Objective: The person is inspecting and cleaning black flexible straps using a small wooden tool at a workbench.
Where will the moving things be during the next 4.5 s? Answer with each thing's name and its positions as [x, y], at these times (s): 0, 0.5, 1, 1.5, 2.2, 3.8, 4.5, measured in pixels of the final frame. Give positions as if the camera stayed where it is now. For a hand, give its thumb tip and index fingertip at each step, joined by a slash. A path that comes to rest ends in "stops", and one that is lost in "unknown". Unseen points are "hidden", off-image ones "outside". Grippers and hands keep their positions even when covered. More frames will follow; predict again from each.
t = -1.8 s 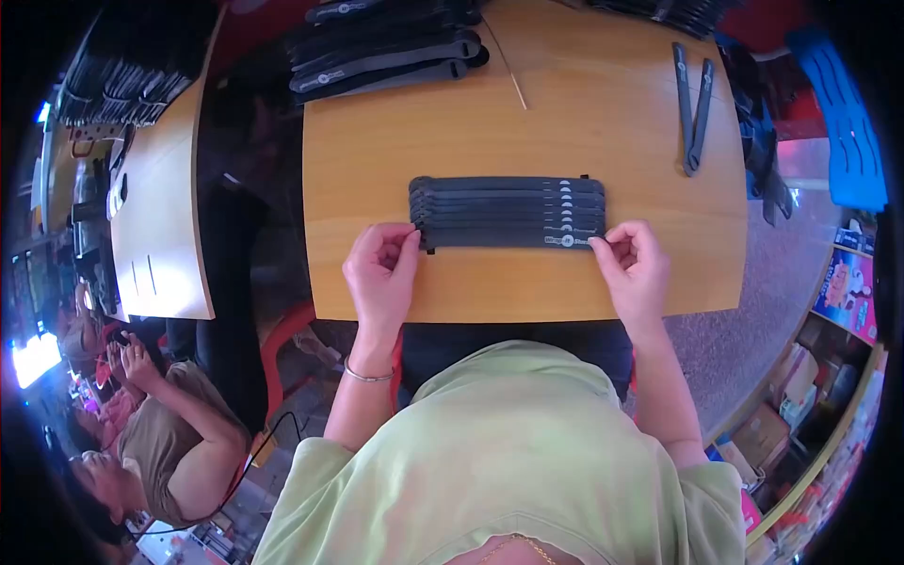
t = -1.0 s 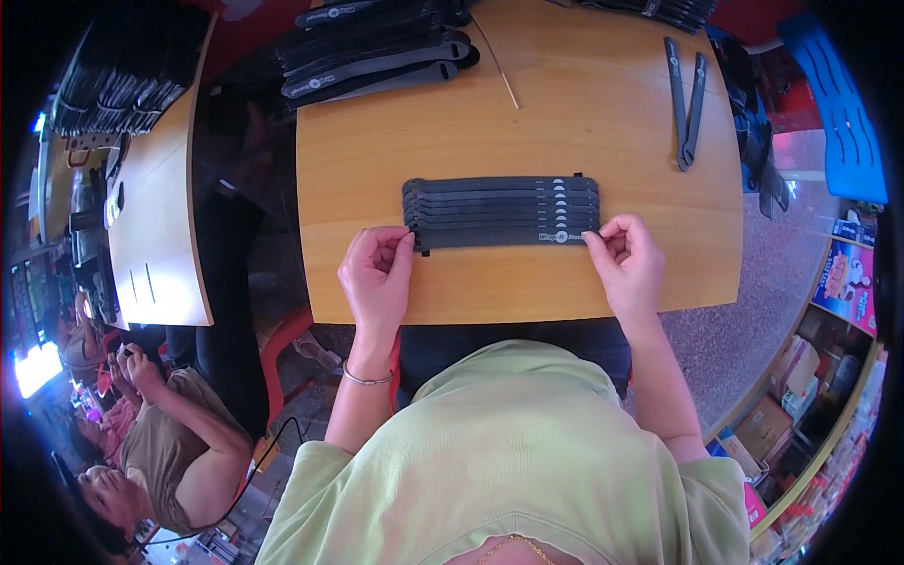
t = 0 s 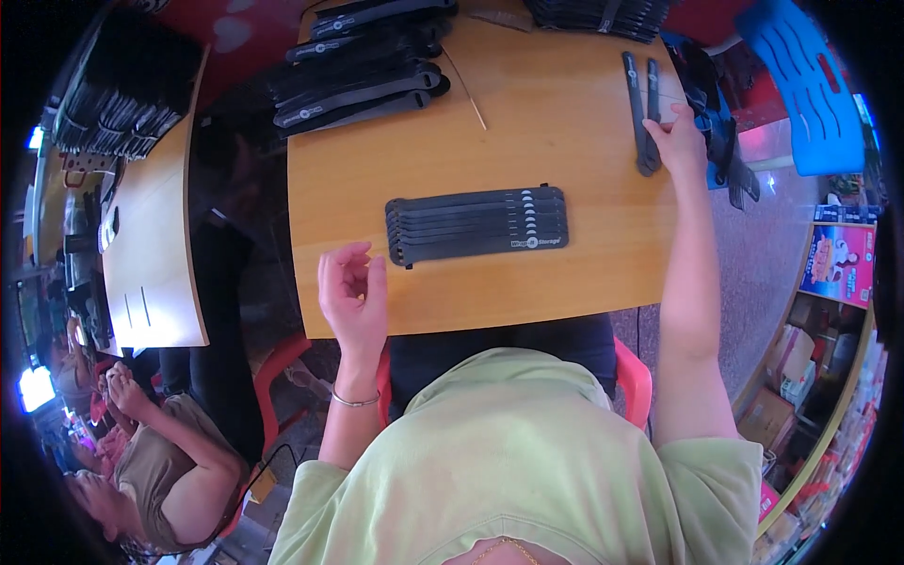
black strap with white logo: [636, 110] [644, 175] [593, 179] [447, 177] [485, 300] [481, 255] [480, 257]
black strap with white logo: [654, 106] [620, 222] [686, 233] [679, 201] [655, 213] stops
left hand: [381, 256]/[370, 247] [577, 251]/[566, 210] [583, 222]/[602, 218] [432, 226]/[464, 221] [423, 304]/[439, 286] [399, 255]/[395, 255] [398, 258]/[393, 256]
right hand: [651, 116]/[675, 109] [637, 188]/[624, 179] [672, 223]/[652, 221] [684, 206]/[681, 197] [559, 293]/[552, 282] [568, 248]/[576, 236] [566, 249]/[578, 243]

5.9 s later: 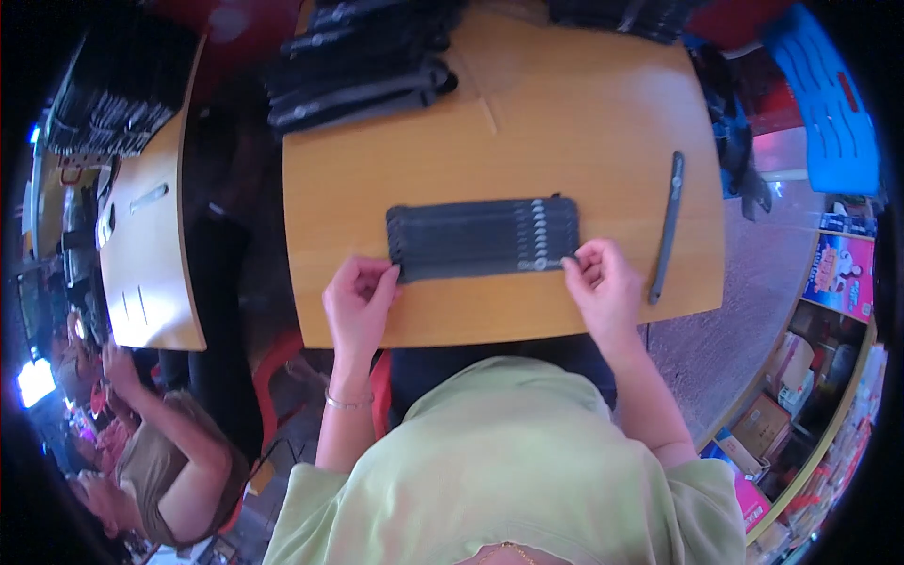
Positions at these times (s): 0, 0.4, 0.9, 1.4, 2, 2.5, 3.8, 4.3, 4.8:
left hand: [398, 265]/[392, 265] [397, 266]/[390, 266] [391, 263]/[381, 264] [356, 256]/[378, 262] [373, 257]/[387, 267] [375, 255]/[387, 263] [387, 259]/[389, 262] [299, 260]/[283, 244] [116, 324]/[130, 283]
right hand: [572, 259]/[588, 253] [572, 258]/[588, 248] [573, 255]/[589, 248] [584, 248]/[588, 247] [582, 241]/[585, 242] [579, 247]/[585, 244] stops

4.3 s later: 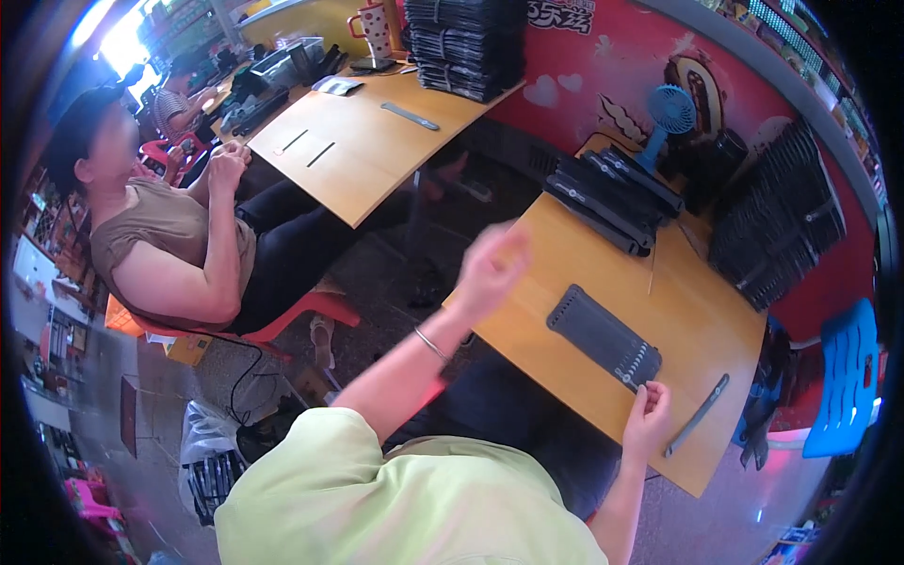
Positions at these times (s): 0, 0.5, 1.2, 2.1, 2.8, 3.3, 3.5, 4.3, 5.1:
black strap with white logo: [699, 414] [699, 414] [699, 414] [699, 414] [715, 398] [722, 419] [719, 414] [677, 419] [635, 377]
left hand: [527, 249]/[526, 233] [343, 123]/[360, 125] [583, 356]/[611, 321] [579, 351]/[594, 315] [575, 334]/[586, 290] [412, 119]/[388, 114] [539, 213]/[546, 200] [632, 368]/[642, 369] [572, 346]/[578, 336]
right hand: [648, 384]/[652, 382] [649, 384]/[654, 382] [641, 388]/[652, 377] [691, 404]/[707, 393] [712, 409]/[726, 400] [724, 412]/[728, 404] [723, 410]/[727, 403] [670, 412]/[681, 403] [679, 400]/[683, 385]

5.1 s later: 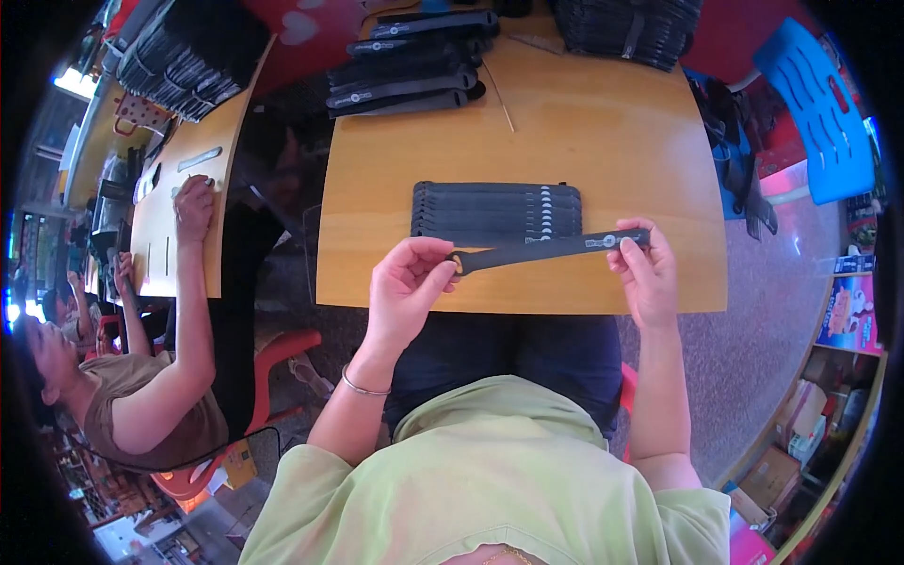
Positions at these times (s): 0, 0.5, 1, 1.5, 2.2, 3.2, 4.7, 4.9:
black strap with white logo: [551, 249] [495, 251] [490, 243] [490, 242] [494, 240] [495, 240] [507, 240] [507, 240]
left hand: [454, 262]/[453, 246] [418, 253]/[417, 243] [419, 240]/[419, 235] stops
right hand: [631, 236]/[625, 215] [592, 248]/[587, 233] [588, 245]/[590, 230] [584, 245]/[593, 238] [580, 246]/[592, 244] [579, 244]/[592, 244] [579, 244]/[597, 237] [569, 240]/[588, 215]

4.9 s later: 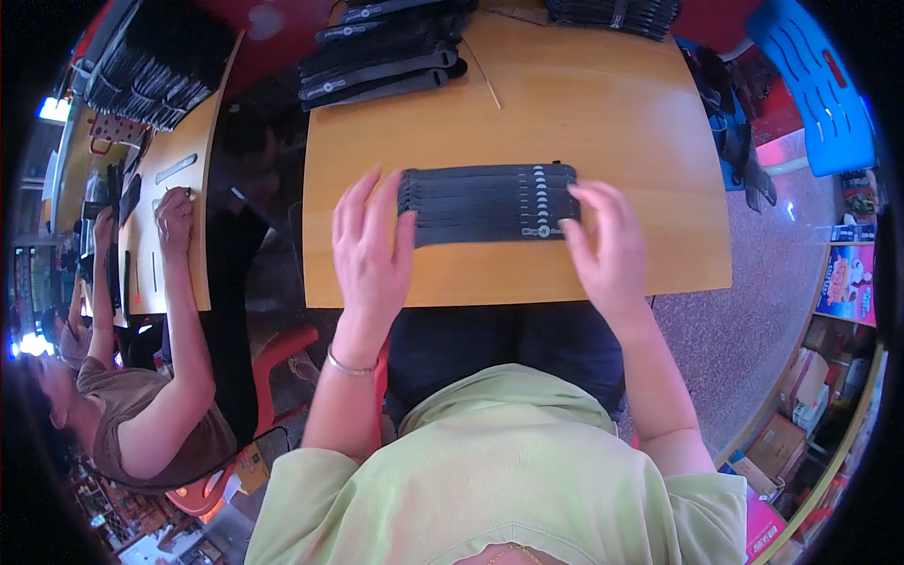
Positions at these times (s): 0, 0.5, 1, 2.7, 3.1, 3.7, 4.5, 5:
left hand: [408, 214]/[394, 184] [494, 220]/[468, 157] [491, 219]/[465, 156] unknown
right hand: [566, 223]/[585, 195] [481, 241]/[487, 172] [613, 183]/[587, 168] [599, 196]/[588, 195] [595, 196]/[588, 195] [598, 203]/[589, 203] [454, 233]/[465, 163] [550, 172]/[584, 147]

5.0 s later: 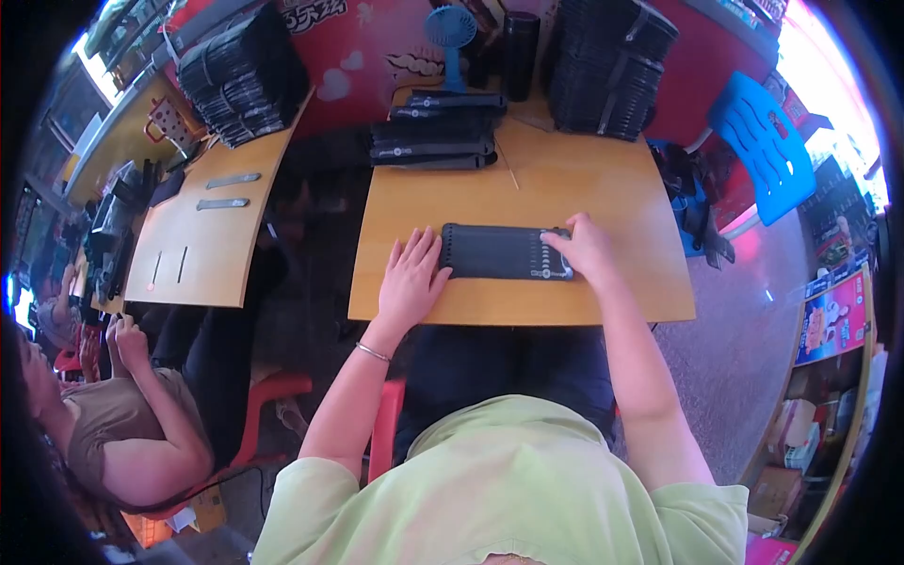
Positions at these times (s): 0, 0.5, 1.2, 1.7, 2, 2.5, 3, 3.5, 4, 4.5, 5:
sheet of overlapping black straps: [506, 251] [512, 247] [632, 146] [611, 175] stops
left hand: [450, 266]/[439, 234] [451, 267]/[439, 233] [455, 280]/[445, 246] stops
right hand: [551, 237]/[576, 220] [552, 226]/[564, 229] [683, 184]/[687, 175] [594, 188]/[601, 164] [597, 190]/[601, 165] [606, 182]/[609, 160] [604, 186]/[605, 166] [609, 185]/[610, 159] unknown

